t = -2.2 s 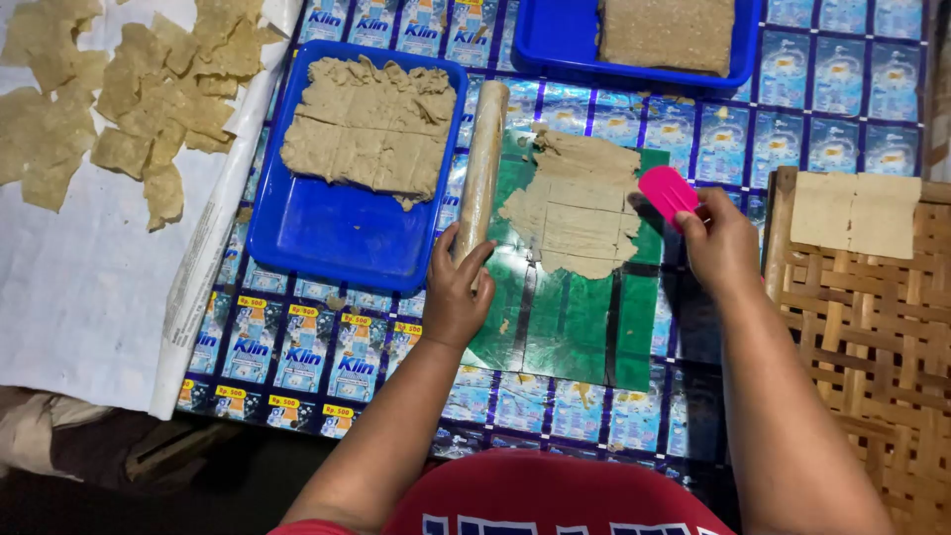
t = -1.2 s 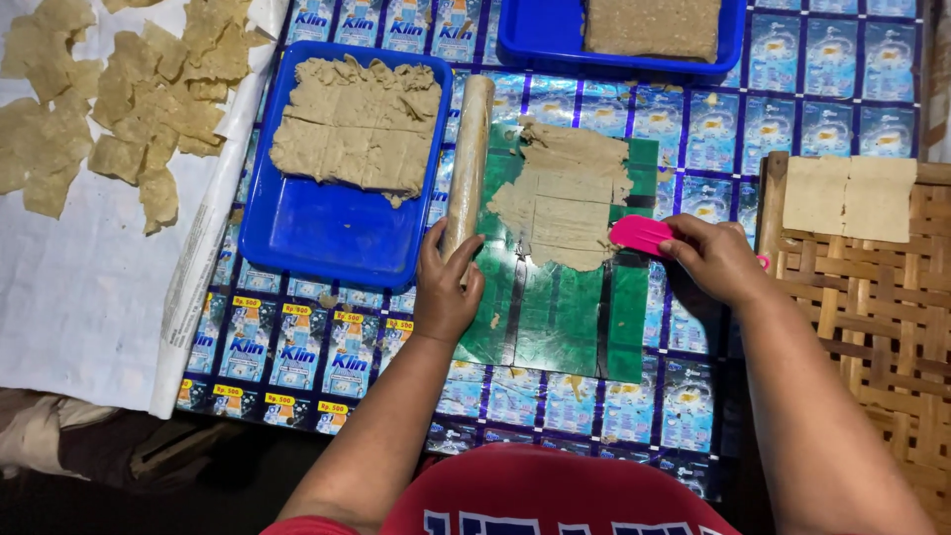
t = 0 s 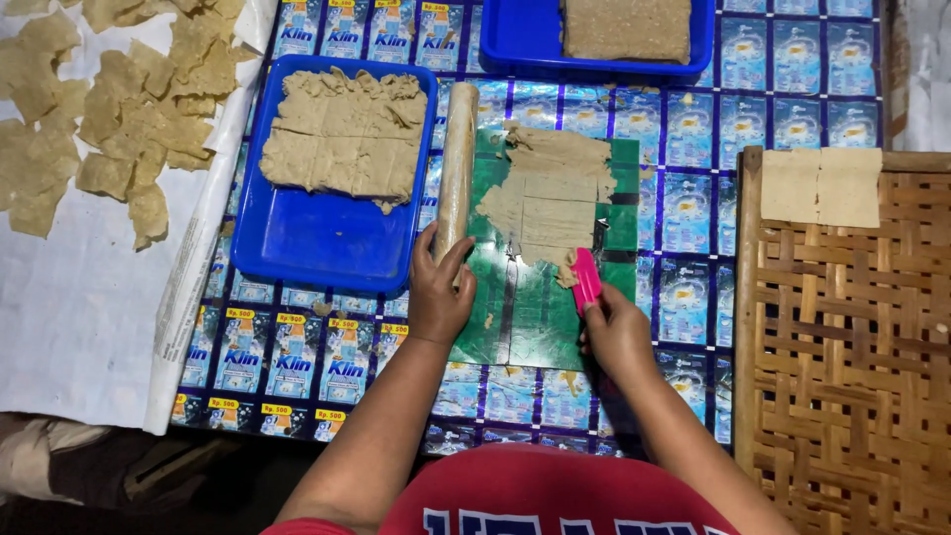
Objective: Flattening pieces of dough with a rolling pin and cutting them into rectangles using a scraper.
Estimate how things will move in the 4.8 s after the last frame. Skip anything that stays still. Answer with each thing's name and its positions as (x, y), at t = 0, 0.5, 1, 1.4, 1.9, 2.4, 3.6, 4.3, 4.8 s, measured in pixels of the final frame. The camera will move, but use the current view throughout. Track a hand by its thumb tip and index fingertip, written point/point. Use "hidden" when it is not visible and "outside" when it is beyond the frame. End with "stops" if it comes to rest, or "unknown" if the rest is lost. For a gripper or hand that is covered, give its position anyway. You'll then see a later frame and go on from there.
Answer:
pink plastic scraper: (587, 285) (576, 302) (619, 264) (617, 230) (607, 248) hidden (659, 259) (659, 259) (629, 261)
thin dough rectangle: (557, 223) (557, 223) (557, 223) (583, 208) (530, 199) (641, 247) (940, 174) (918, 184) (915, 190)
left hand: (465, 267)/(474, 241) (484, 272)/(485, 240) (586, 279)/(568, 219) (585, 226)/(581, 216) (516, 187)/(513, 184) (606, 221)/(613, 224) (668, 317)/(674, 308) (662, 316)/(676, 310) (599, 307)/(602, 302)
right hand: (584, 310)/(586, 291) (596, 326)/(578, 299) (631, 282)/(621, 269) (630, 240)/(624, 239) (602, 265)/(599, 238) (664, 268)/(667, 257) (950, 205)/outside (942, 217)/(943, 215) (644, 292)/(637, 269)

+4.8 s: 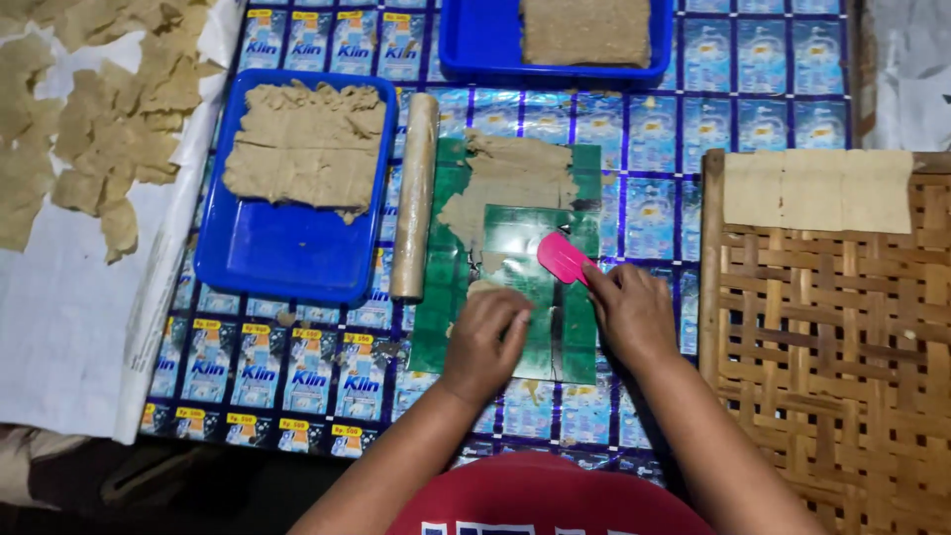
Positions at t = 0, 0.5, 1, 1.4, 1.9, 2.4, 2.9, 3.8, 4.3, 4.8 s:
pink plastic scraper: (571, 265) (514, 267) (525, 223) (475, 225) (532, 190) (576, 156) (551, 179) (591, 221) (492, 196) (601, 204)
ragged sheet of dough: (510, 180) (510, 180) (509, 181) (511, 176) (522, 158) (528, 171) (515, 178) (510, 182) (514, 185) (530, 181)
left hand: (529, 313)/(534, 308) (445, 296)/(442, 266) (468, 322)/(451, 292) (447, 321)/(455, 310) (491, 230)/(498, 220) (493, 158)/(502, 128) (497, 200)/(496, 172) (473, 201)/(459, 161) (479, 215)/(470, 170) (540, 204)/(548, 167)
right hand: (593, 296)/(585, 272) (541, 275)/(544, 273) (558, 245)/(546, 226) (512, 251)/(490, 223) (557, 217)/(556, 197) (599, 167)/(591, 155) (580, 214)/(563, 182) (579, 248)/(588, 240) (489, 218)/(497, 219) (589, 231)/(594, 233)

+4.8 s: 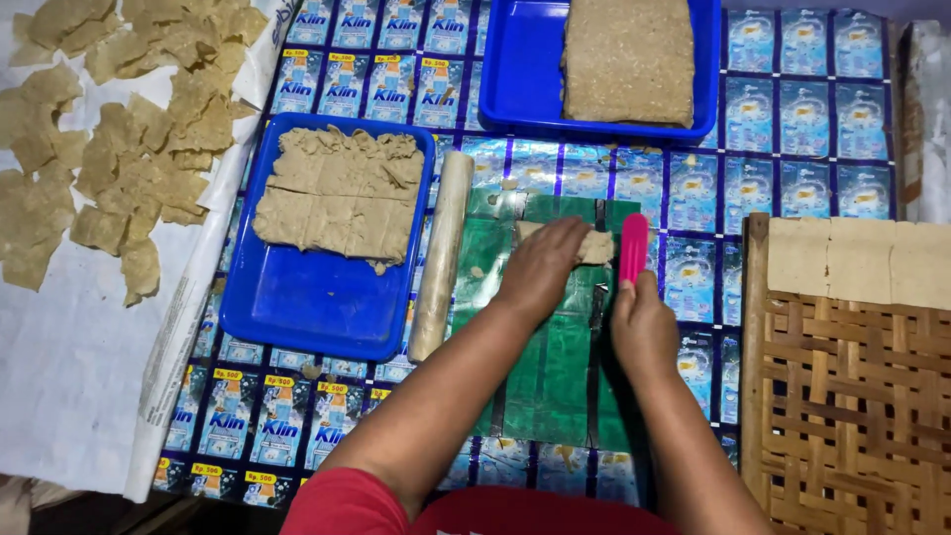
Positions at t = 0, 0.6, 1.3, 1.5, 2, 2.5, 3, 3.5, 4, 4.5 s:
pink plastic scraper: (633, 256) (671, 315) (666, 334) (674, 380) stops
rolling pin: (441, 256) (441, 256) (466, 310) (537, 355) (559, 258) (559, 256) (550, 262) (546, 281) (542, 311) (544, 278)
ragged sheet of dough: (574, 244) (558, 239) (555, 254) (555, 254) (559, 264) (562, 271) (554, 278) (551, 253) (549, 273) (546, 298)
left hand: (577, 260)/(587, 224) (596, 278)/(600, 228) (439, 383)/(423, 331) (493, 387)/(505, 336) (515, 229)/(499, 232) (509, 222)/(494, 234) (495, 229)/(500, 200) (508, 252)/(508, 218) (506, 300)/(503, 262) (493, 226)/(491, 180)
right hand: (627, 289)/(630, 290) (673, 347)/(688, 321) (654, 319)/(646, 295) (587, 325)/(604, 297) (614, 230)/(627, 244) (615, 232)/(626, 249) (601, 221)/(621, 177) (585, 254)/(608, 214) (573, 304)/(608, 257) (592, 227)/(607, 179)

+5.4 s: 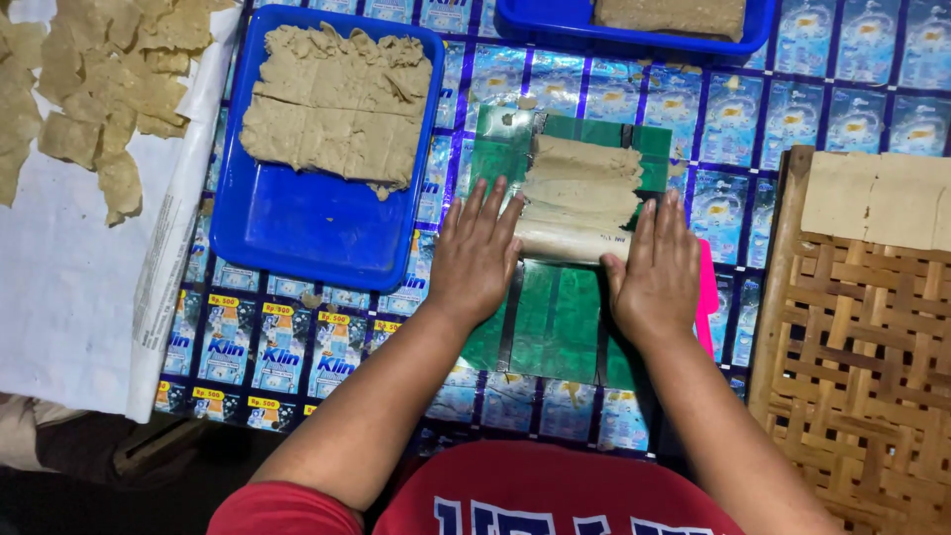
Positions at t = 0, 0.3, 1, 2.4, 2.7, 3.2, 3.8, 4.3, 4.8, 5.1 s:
rolling pin: (568, 244) (564, 239) (577, 206) (573, 182) (567, 214) (569, 214) (570, 215) (571, 201) (570, 242) (573, 182)
ragged sheet of dough: (580, 193) (575, 192) (575, 229) (575, 211) (578, 185) (579, 179) (581, 180) (577, 177) (583, 188) (573, 203)
left hand: (517, 241)/(520, 197) (524, 219)/(518, 181) (526, 157)/(519, 104) (537, 120)/(525, 73) (525, 183)/(521, 139) (520, 197)/(516, 151) (532, 210)/(517, 164) (533, 165)/(524, 128) (520, 260)/(516, 215) (541, 155)/(530, 117)
right hand: (605, 255)/(649, 204) (603, 235)/(644, 187) (631, 156)/(648, 115) (618, 145)/(651, 98) (601, 217)/(645, 170) (605, 224)/(644, 174) (603, 233)/(642, 185) (608, 187)/(645, 148) (591, 286)/(629, 237) (600, 177)/(644, 129)

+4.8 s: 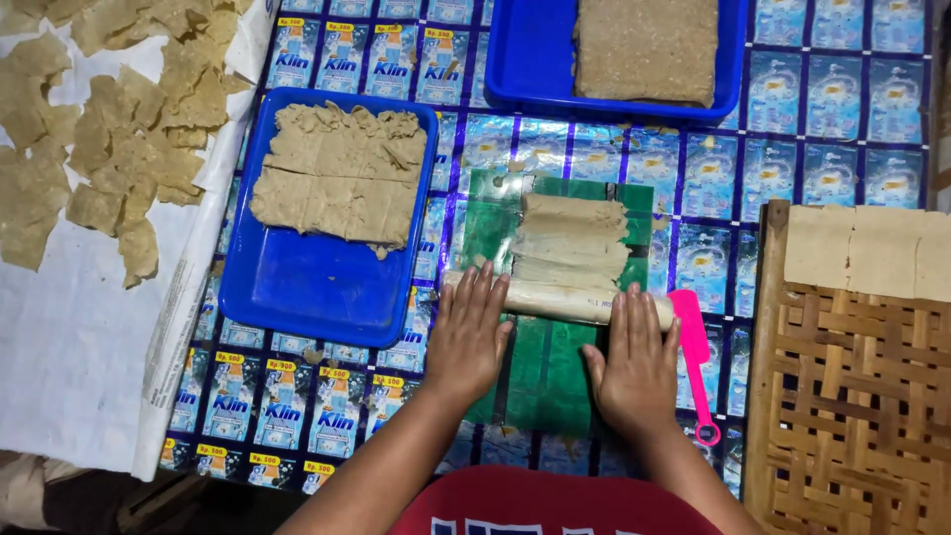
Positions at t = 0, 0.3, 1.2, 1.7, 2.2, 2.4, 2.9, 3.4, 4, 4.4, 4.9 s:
pink plastic scraper: (694, 354) (694, 354) (694, 354) (694, 354) (694, 354) (694, 341) (694, 326) (702, 331) (601, 363) (598, 331) (596, 284)
rolling pin: (559, 302) (559, 242) (559, 247) (558, 259) (566, 254) (573, 226) (572, 274) (483, 224) stops
ragged sheet of dough: (569, 250) (560, 263) (562, 229) (567, 232) (569, 231) (570, 257) (573, 242) stops
left hand: (510, 321)/(505, 276) (527, 219)/(515, 182) (527, 229)/(516, 190) (517, 274)/(521, 230) (540, 228)/(531, 185) (547, 170)/(527, 126) (523, 296)/(524, 237) (484, 298)/(454, 254) (481, 300)/(462, 269) stops
right hand: (583, 345)/(617, 296) (585, 237)/(625, 189) (583, 247)/(626, 197) (592, 287)/(603, 233) (603, 244)/(639, 200) (611, 180)/(637, 140) (708, 325)/(738, 328) (690, 334)/(710, 331) (606, 349)/(619, 350) (608, 323)/(621, 324) (610, 279)/(624, 283)

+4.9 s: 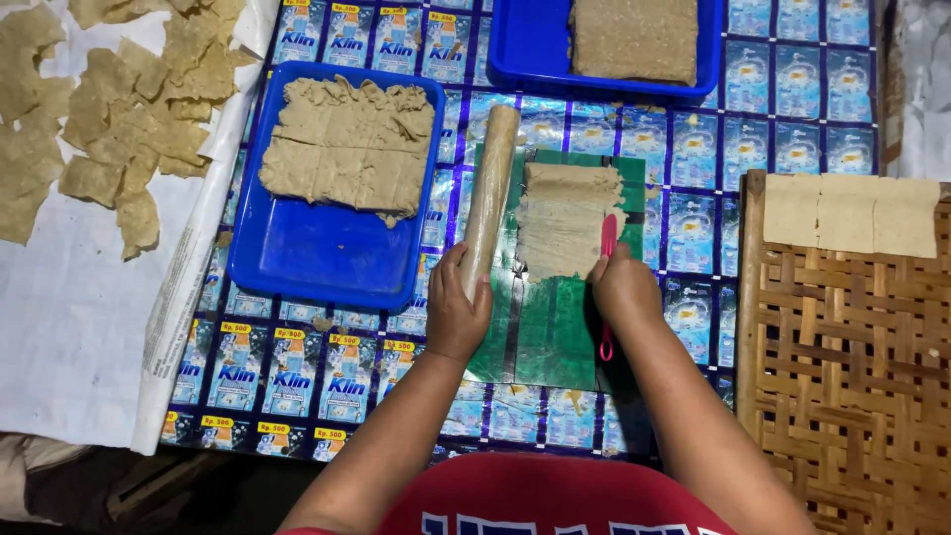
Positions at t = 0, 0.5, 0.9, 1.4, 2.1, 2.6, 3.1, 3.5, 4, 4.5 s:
pink plastic scraper: (609, 242) (553, 280) (536, 291) (533, 250) (650, 257) (635, 269) (612, 267) (584, 267) (540, 262) (650, 244)
right hand: (603, 260)/(615, 265) (545, 298)/(565, 285) (533, 310)/(544, 304) (531, 270)/(543, 270) (668, 278)/(667, 258) (660, 273)/(653, 269) (630, 272)/(625, 269) (605, 273)/(598, 264) (562, 264)/(554, 264) (671, 256)/(670, 259)

